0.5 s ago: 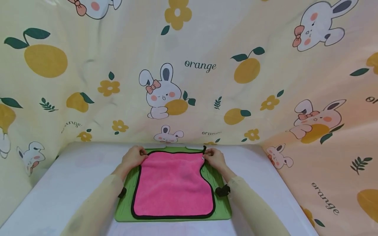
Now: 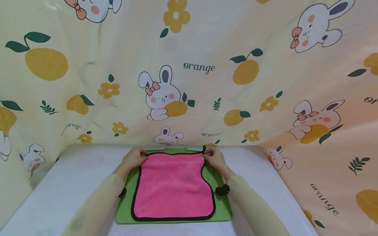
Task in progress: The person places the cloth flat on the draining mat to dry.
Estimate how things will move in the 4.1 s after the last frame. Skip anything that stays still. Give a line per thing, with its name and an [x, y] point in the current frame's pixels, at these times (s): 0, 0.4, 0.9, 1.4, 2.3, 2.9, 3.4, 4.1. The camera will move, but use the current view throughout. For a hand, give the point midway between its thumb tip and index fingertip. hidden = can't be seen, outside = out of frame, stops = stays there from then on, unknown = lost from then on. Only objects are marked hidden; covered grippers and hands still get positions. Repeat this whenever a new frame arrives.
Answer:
left hand: [152, 156] [151, 152] [152, 151] [152, 152] [155, 173] [157, 180] [157, 180] [157, 186]
right hand: [207, 154] [208, 153] [208, 153] [208, 153] [210, 172] [211, 179] [213, 179] [204, 178]

